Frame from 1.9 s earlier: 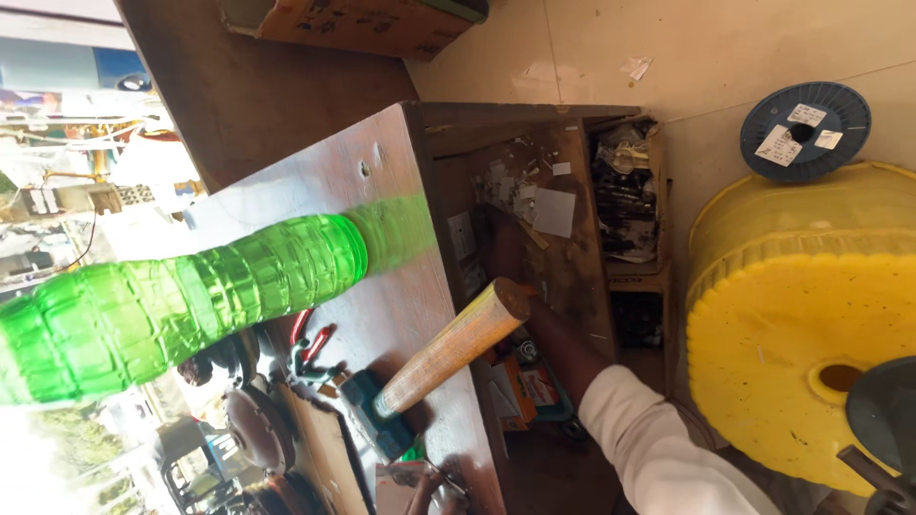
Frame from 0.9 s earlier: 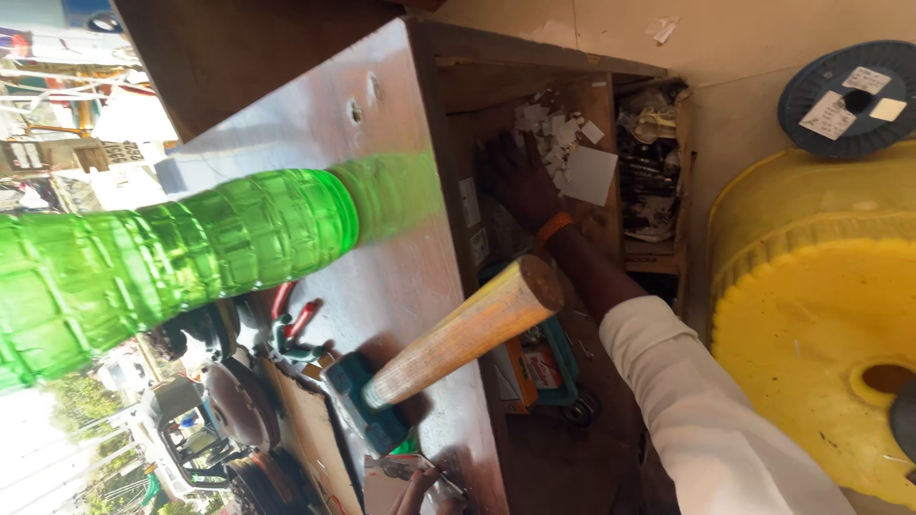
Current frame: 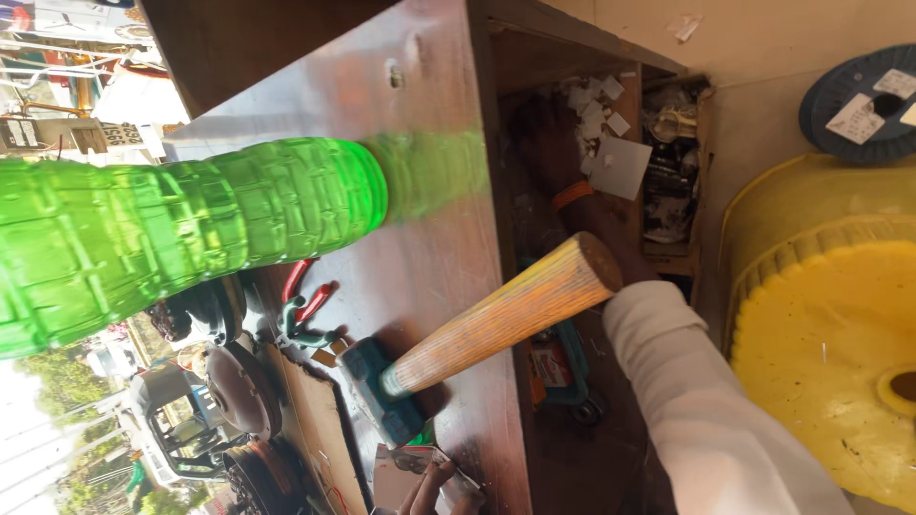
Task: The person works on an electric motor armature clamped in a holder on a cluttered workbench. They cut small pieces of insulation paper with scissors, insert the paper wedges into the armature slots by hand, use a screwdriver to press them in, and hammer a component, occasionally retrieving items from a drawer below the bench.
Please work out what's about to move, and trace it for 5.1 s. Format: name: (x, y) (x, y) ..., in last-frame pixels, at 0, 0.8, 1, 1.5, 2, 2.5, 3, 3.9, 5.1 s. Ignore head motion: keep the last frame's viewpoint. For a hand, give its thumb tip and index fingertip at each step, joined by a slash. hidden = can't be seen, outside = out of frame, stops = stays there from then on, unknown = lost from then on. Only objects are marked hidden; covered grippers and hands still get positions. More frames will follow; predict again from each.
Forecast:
bunch of small white paper scraps: (590, 113) (590, 114) (591, 113) (589, 114) (614, 113) (581, 117) (577, 114) (585, 124) hidden
square white paper sheet: (620, 167) (620, 167) (620, 167) (620, 167) (620, 167) (599, 197) (593, 283) hidden hidden
left hand: (473, 483)/(470, 485) (487, 482)/(482, 483) (481, 478)/(472, 475) (477, 475)/(472, 475) (469, 476)/(469, 476) (476, 478)/(481, 477) (470, 465)/(476, 466) (465, 466)/(471, 470) (503, 477)/(506, 480)
right hand: (514, 139)/(511, 115) (525, 149)/(518, 111) (523, 156)/(515, 114) (523, 152)/(515, 111) (551, 117)/(546, 103) (613, 215)/(626, 203) (596, 131)/(599, 105) (524, 150)/(520, 124) (564, 140)/(568, 129)

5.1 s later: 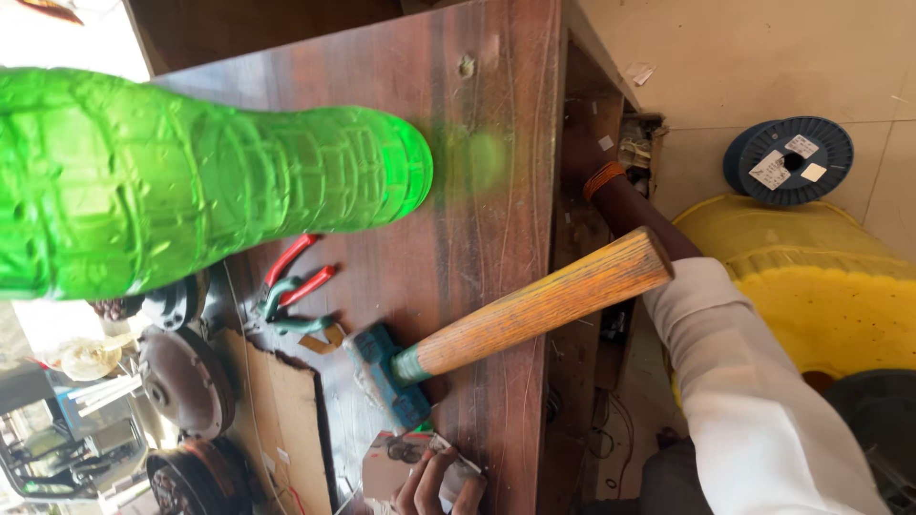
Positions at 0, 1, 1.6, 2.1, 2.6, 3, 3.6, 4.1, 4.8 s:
left hand: (473, 470)/(478, 472) outside outside outside outside outside outside outside outside
right hand: (539, 155)/(543, 145) (830, 409)/(824, 447) outside outside outside outside outside outside outside

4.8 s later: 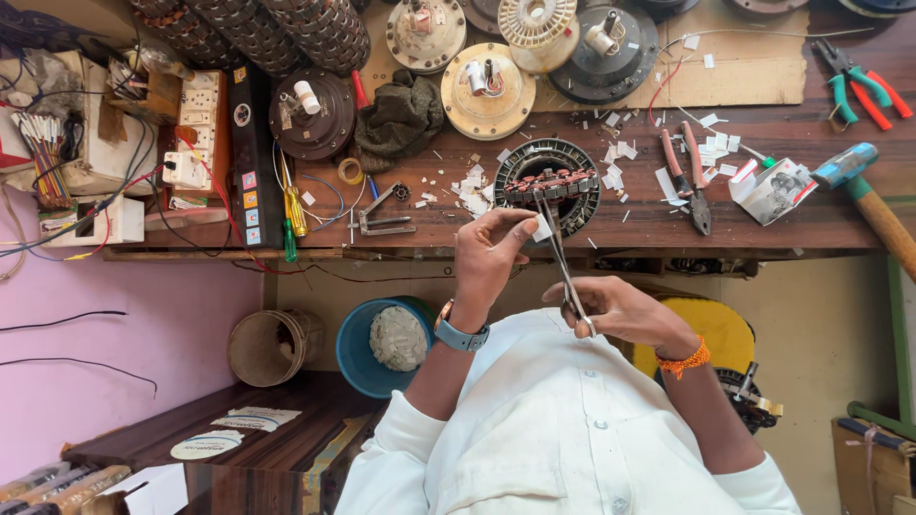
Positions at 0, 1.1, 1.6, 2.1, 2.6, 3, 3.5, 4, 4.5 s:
steel scissors: (564, 272) (586, 276) (626, 266) (696, 228) (597, 277) (590, 279) (609, 280) (648, 281) (602, 273)
small white insulation paper piece: (541, 229) (560, 232) (561, 219) (611, 256) (593, 242) (577, 237) (590, 241) (605, 217) (594, 213)
left hand: (532, 224)/(533, 215) (555, 218)/(557, 221) (550, 214)/(553, 217) (606, 267)/(608, 236) (587, 232)/(593, 220) (570, 224)/(573, 221) (581, 228)/(583, 228) (589, 217)/(590, 215) (581, 213)/(585, 200)
right hand: (571, 336)/(547, 303) (594, 329)/(575, 317) (596, 304)/(585, 275) (620, 255)/(631, 240) (583, 320)/(569, 290) (583, 352)/(562, 315) (609, 340)/(593, 319) (631, 331)/(624, 318) (592, 340)/(580, 305)

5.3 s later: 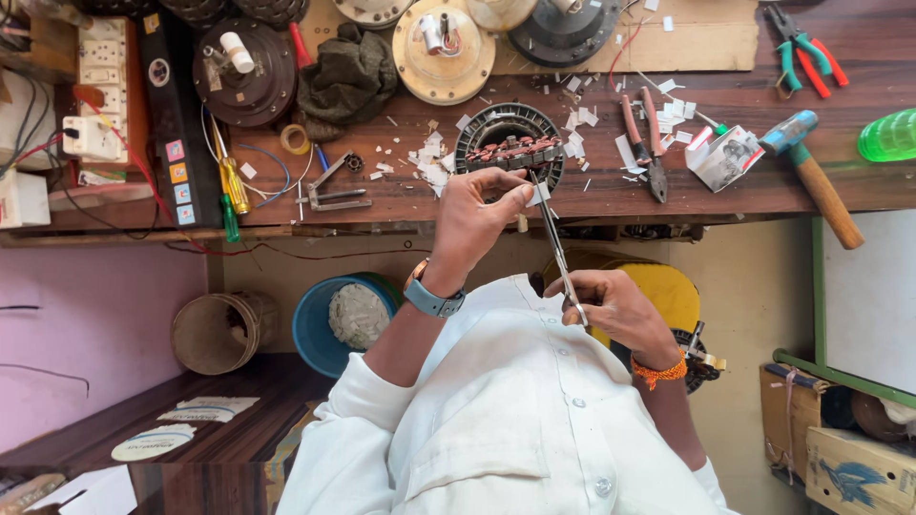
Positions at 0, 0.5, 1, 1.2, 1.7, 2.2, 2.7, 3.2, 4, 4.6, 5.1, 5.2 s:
steel scissors: (558, 255) (586, 225) (547, 204) stops
small white insulation paper piece: (540, 193) (528, 179) (509, 221) (518, 232) (532, 238) (542, 228) (558, 212) (545, 218) (532, 229) (532, 232) (537, 256) (538, 254)
left hand: (529, 189)/(530, 186) (521, 183)/(526, 170) (500, 225)/(502, 221) (508, 234)/(510, 230) (528, 238)/(530, 239) (539, 223)/(535, 226) (559, 217)/(556, 205) (538, 221)/(540, 214) (530, 228)/(523, 226) (529, 237)/(528, 222) (538, 258)/(531, 242) (542, 256)/(534, 242)
right hand: (562, 321)/(552, 300) (566, 277)/(562, 262) (562, 204)/(562, 198) (581, 208)/(572, 198) (541, 246)/(545, 235) (550, 228)/(548, 219) (569, 213)/(563, 203) (549, 221)/(554, 209) (542, 234)/(543, 221) (534, 239)/(537, 227) (542, 254)/(542, 256) (545, 252)/(543, 253)

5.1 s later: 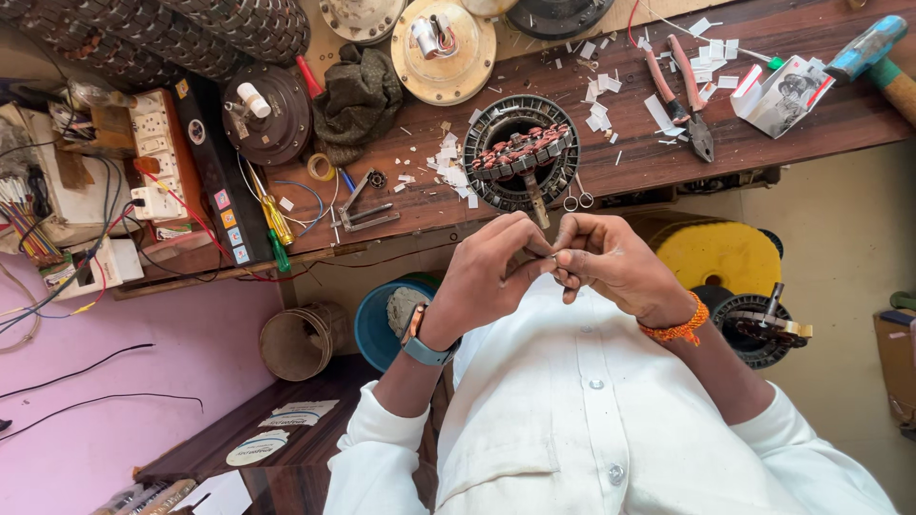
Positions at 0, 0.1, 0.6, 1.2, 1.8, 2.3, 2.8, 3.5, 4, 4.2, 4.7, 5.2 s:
copper-wound motor armature with shaft: (522, 153) (522, 153) (524, 148) (520, 142) (525, 136) (524, 145) (526, 142) (533, 146) (535, 159) (540, 198) (531, 199) (532, 204)
small white insulation paper piece: (554, 259) (556, 256) (565, 168) (541, 163) (544, 135) (538, 143) (534, 147) (532, 154) hidden hidden hidden hidden
left hand: (553, 264)/(542, 249) (558, 259)/(546, 247) (539, 159)/(528, 93) (533, 151)/(531, 109) (534, 147)/(532, 117) (532, 152)/(526, 105) (533, 157)/(532, 126) (534, 163)/(534, 124) (535, 183)/(541, 142) (537, 228)/(538, 178) (546, 227)/(526, 201) (546, 222)/(524, 213)
right hand: (561, 255)/(564, 254) (565, 251)/(565, 251) (573, 162)/(576, 160) (546, 160)/(553, 156) (558, 136)/(552, 132) (548, 148)/(548, 135) (547, 152)/(543, 144) (557, 162)/(530, 151) (551, 172)/(542, 158) (548, 211)/(548, 181) (549, 227)/(538, 194) (547, 227)/(538, 199)

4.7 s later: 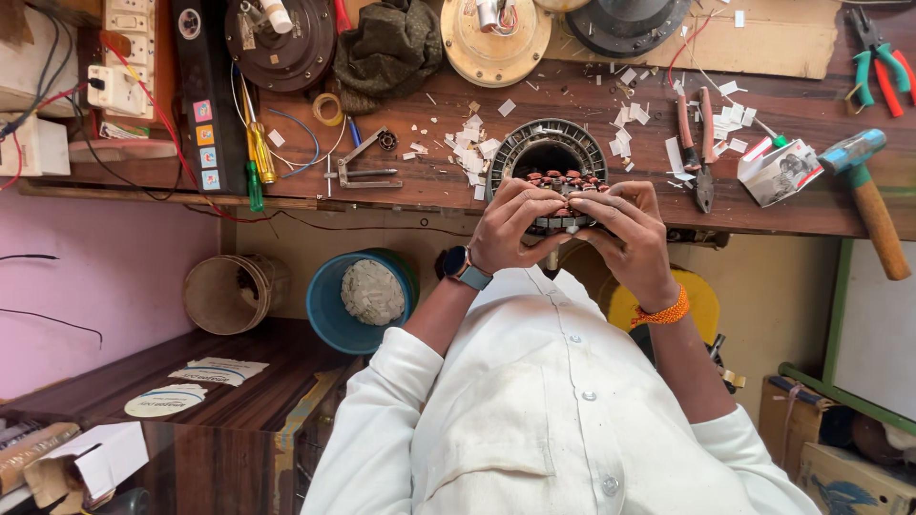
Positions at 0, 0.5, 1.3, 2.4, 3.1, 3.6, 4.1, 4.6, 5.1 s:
steel scissors: (587, 204) (587, 204) (587, 204) (587, 204) (587, 204) (587, 204) (589, 204) (680, 222) (668, 189)
copper-wound motor armature with shaft: (561, 203) (559, 209) (555, 186) (563, 153) (575, 132) (567, 128) stops
round slotted holder with blue-grey base: (547, 173) (547, 173) (547, 173) (547, 173) (569, 132) (559, 135) stops
small white insulation paper piece: hidden hidden hidden hidden hidden (477, 190) (477, 193) (468, 184) (546, 211)
left hand: (567, 234)/(560, 203) (570, 230)/(553, 215) (560, 204)/(560, 177) (588, 170)/(577, 134) (581, 159)/(591, 115) (477, 197)/(462, 188) (478, 198)/(469, 194) (473, 185)/(468, 175) (547, 217)/(543, 207)
right hand: (572, 235)/(575, 199) (570, 234)/(573, 205) (621, 239)/(612, 230) (639, 228)/(627, 227) (599, 239)/(595, 236) (586, 227)/(589, 217) (580, 225)/(596, 199) (623, 238)/(620, 224) (561, 219)/(561, 196)

